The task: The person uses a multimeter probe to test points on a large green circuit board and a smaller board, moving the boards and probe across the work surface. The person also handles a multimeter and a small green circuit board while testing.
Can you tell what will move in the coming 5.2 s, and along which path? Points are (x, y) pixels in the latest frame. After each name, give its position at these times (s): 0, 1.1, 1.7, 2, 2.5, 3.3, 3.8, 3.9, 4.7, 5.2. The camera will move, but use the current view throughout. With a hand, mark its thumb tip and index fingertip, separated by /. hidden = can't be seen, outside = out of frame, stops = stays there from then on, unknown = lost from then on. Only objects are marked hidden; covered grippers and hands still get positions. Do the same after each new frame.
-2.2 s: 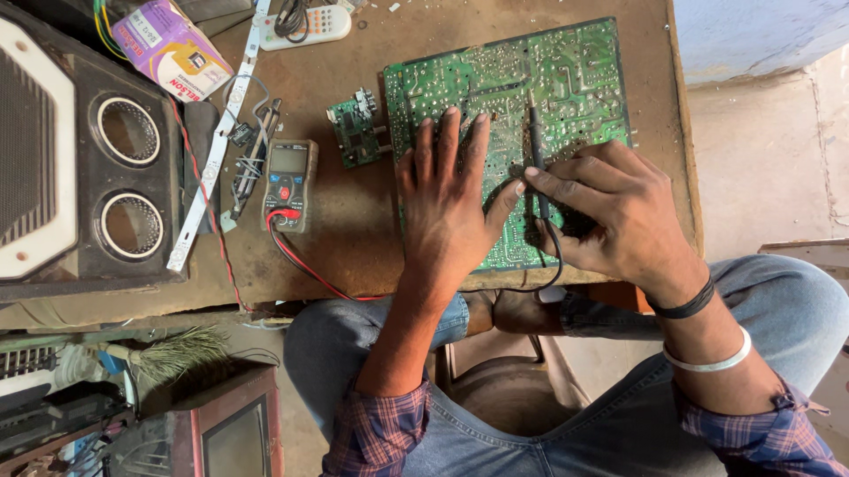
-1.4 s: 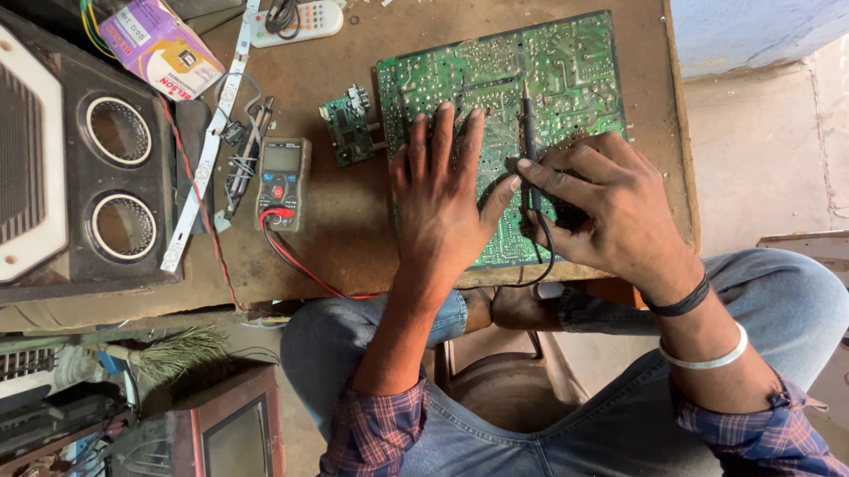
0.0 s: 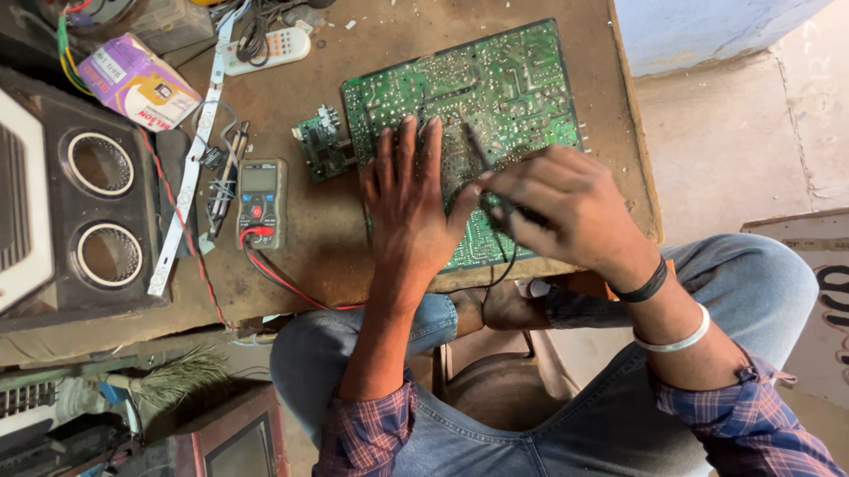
black multimeter probe: (488, 172) (550, 182) (555, 190) (549, 193) (555, 190) (527, 198) (531, 198) (531, 198) (550, 187) (549, 191)
left hand: (477, 185)/(430, 120) (480, 184)/(412, 117) (484, 194)/(471, 180) (478, 190)/(455, 175) (478, 193)/(463, 174) (471, 196)/(468, 173) (491, 216)/(464, 173) (495, 218)/(464, 171) (497, 212)/(460, 170) (493, 213)/(457, 173)
right hand: (509, 209)/(494, 178) (523, 177)/(522, 160) (523, 187)/(514, 169) (519, 188)/(512, 172) (520, 187)/(511, 171) (512, 204)/(509, 186) (516, 203)/(514, 185) (515, 202)/(512, 185) (516, 182)/(511, 169) (514, 184)/(512, 172)

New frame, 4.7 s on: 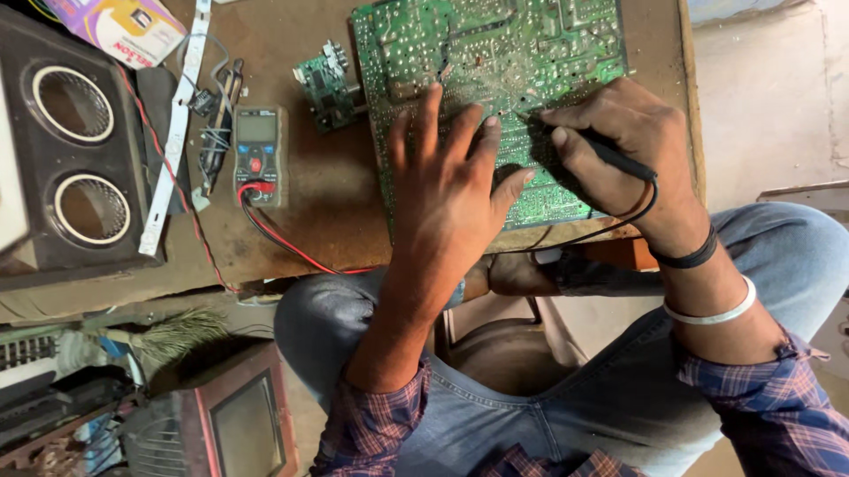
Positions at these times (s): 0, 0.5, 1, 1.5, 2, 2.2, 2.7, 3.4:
black multimeter probe: (596, 146) (596, 151) (600, 145) (596, 146) (568, 155) (550, 158) (559, 146) (568, 125)
left hand: (533, 174)/(491, 123) (528, 176)/(487, 127) (525, 173)/(486, 124) (525, 173)/(488, 124) (528, 173)/(501, 99) (519, 174)/(497, 97) (512, 171)/(490, 107) (534, 174)/(504, 110)
right hand: (558, 139)/(553, 123) (555, 141)/(553, 127) (557, 138)/(555, 125) (554, 140)/(554, 126) (559, 162)/(558, 134) (555, 163)/(556, 136) (551, 179)/(542, 147) (564, 157)/(558, 131)

